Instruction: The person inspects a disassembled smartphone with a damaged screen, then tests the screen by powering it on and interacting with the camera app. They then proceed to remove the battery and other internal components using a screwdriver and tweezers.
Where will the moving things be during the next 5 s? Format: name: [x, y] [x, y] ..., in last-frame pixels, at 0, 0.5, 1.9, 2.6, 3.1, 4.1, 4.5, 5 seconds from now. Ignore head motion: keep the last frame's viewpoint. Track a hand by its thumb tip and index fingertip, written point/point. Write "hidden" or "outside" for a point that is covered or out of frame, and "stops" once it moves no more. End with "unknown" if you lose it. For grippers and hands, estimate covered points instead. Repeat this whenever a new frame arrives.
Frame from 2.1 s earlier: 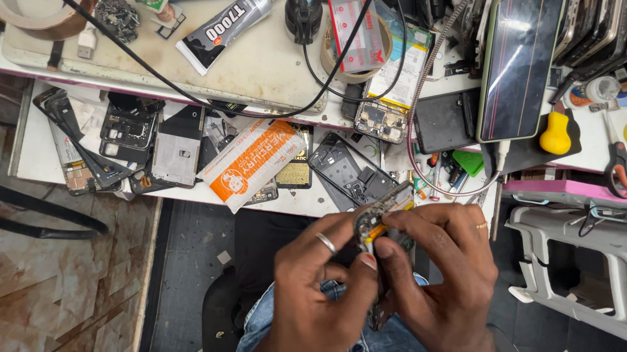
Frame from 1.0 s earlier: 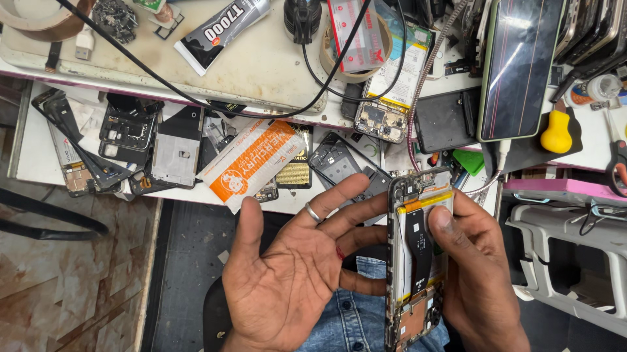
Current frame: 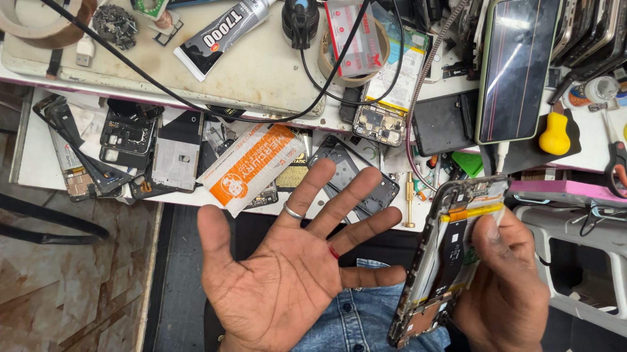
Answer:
disassembled smartphone with exposed battery: [447, 260] [395, 262] [407, 254] [396, 251] [393, 251] [392, 250] [405, 238] [411, 234]
left hand: [199, 209]/[331, 164] [382, 271]/[380, 224] [363, 247]/[355, 241] [352, 248]/[344, 245] [355, 244]/[345, 237] [356, 226]/[347, 220] [361, 255]/[363, 259] [367, 280]/[371, 264]
right hand: [493, 220]/[460, 202] [413, 248]/[399, 227] [427, 235]/[409, 216] [409, 243]/[402, 218] [407, 241]/[400, 218] [419, 209]/[393, 205] [441, 197]/[413, 189] [447, 191]/[420, 182]

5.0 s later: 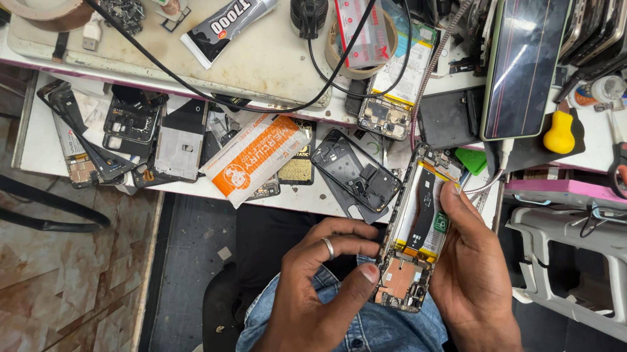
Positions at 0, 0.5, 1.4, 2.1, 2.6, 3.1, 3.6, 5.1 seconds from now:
disassembled smartphone with exposed battery: hidden hidden [398, 250] hidden [364, 184] [357, 162] [383, 152] [383, 152]
left hand: [374, 273]/[377, 257] [375, 267]/[370, 258] [387, 252]/[376, 245] [349, 235]/[347, 233] [201, 198]/[294, 160] [164, 211]/[297, 148] [167, 208]/[291, 149] [169, 201]/[266, 166]
right hand: [455, 186]/[428, 177] [463, 193]/[436, 181] [455, 213]/[428, 194] [396, 235]/[380, 221] [399, 195]/[407, 201] [385, 188]/[386, 186] [387, 197]/[401, 173] [506, 215]/[507, 213]

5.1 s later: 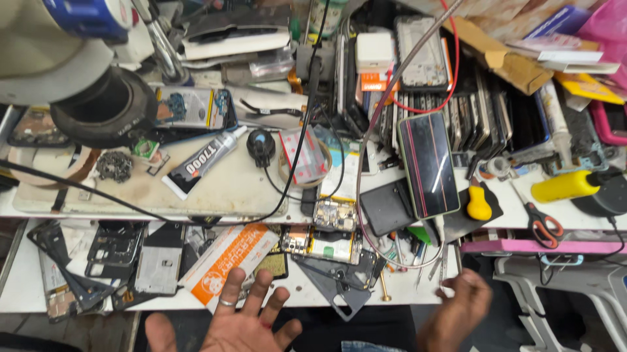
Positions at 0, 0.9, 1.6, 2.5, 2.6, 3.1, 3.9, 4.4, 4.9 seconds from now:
green-cased smartphone with lined screen: [429, 164] [447, 172] [359, 262] [345, 273] [345, 273] [343, 270] [345, 268] stops
left hand: [158, 317]/[240, 270] [190, 320]/[274, 288] [278, 300]/[327, 254] [274, 300]/[311, 254] [275, 302]/[312, 253] [274, 293]/[311, 248] [279, 295]/[311, 248] [282, 302]/[313, 247] [287, 299]/[314, 248]
right hand: [465, 272]/[467, 270] [411, 202]/[479, 169] [334, 315]/[377, 245] [351, 310]/[368, 254] [351, 311]/[369, 252] [353, 312]/[367, 253] [352, 306]/[368, 252] stops

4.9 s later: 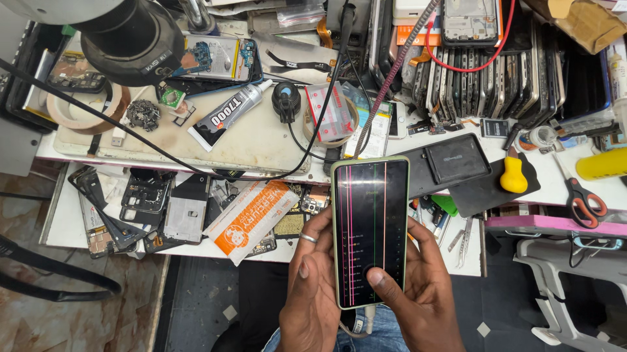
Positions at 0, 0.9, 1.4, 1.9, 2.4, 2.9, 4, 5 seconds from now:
green-cased smartphone with lined screen: [370, 232] [376, 237] [386, 247] [388, 251] [382, 244] [376, 240] [379, 240] [381, 242]
left hand: [308, 255]/[336, 209] [323, 268]/[340, 211] [356, 292]/[359, 221] [368, 299]/[367, 226] [327, 261]/[354, 221] [299, 244]/[344, 214] [296, 246]/[347, 214] [303, 252]/[347, 219]
right hand: [372, 269]/[395, 218] [384, 274]/[382, 224] [414, 238]/[377, 226] [427, 229]/[380, 223] [422, 236]/[382, 221] [408, 250]/[379, 224] [398, 260]/[381, 225] [391, 257]/[381, 227]

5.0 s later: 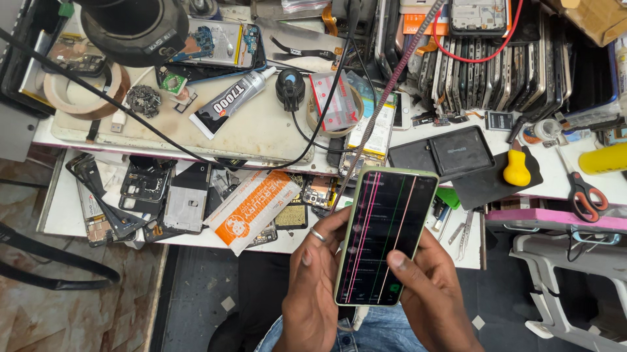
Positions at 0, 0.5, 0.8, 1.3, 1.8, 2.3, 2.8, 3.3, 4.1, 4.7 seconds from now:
green-cased smartphone with lined screen: [385, 237] [377, 228] [373, 224] [375, 224] [375, 222] [380, 222] [381, 224] [382, 233] [396, 232] [382, 237]
left hand: [307, 246]/[351, 212] [278, 225]/[344, 201] [273, 221]/[339, 193] [275, 229]/[340, 195] [271, 226]/[338, 195] [278, 227]/[343, 195] [301, 236]/[344, 199] [295, 230]/[348, 202] [335, 262]/[365, 209] [292, 226]/[349, 203]
right hand: [396, 251]/[384, 221] [398, 272]/[394, 212] [384, 287]/[388, 210] [381, 281]/[387, 212] [403, 279]/[393, 209] [369, 297]/[395, 207] [379, 305]/[397, 209] [394, 307]/[394, 213] [413, 255]/[383, 228] [408, 281]/[387, 223]

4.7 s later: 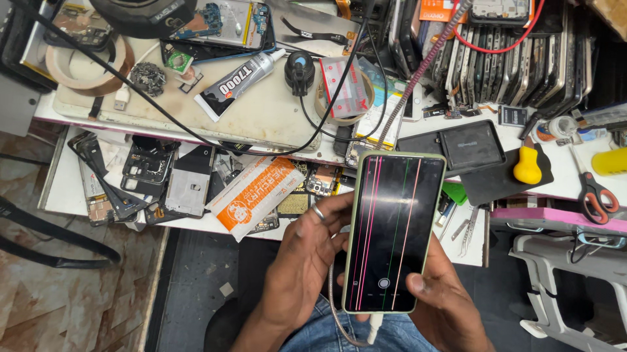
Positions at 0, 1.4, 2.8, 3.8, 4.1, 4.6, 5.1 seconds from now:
green-cased smartphone with lined screen: [393, 232] [362, 265] stops
left hand: [304, 216]/[360, 195] [290, 160]/[377, 166] [303, 131]/[390, 142] [302, 131]/[388, 141] stops
right hand: [417, 278]/[396, 218] [370, 325]/[363, 242] [376, 323]/[358, 246] [380, 326]/[364, 249] stops

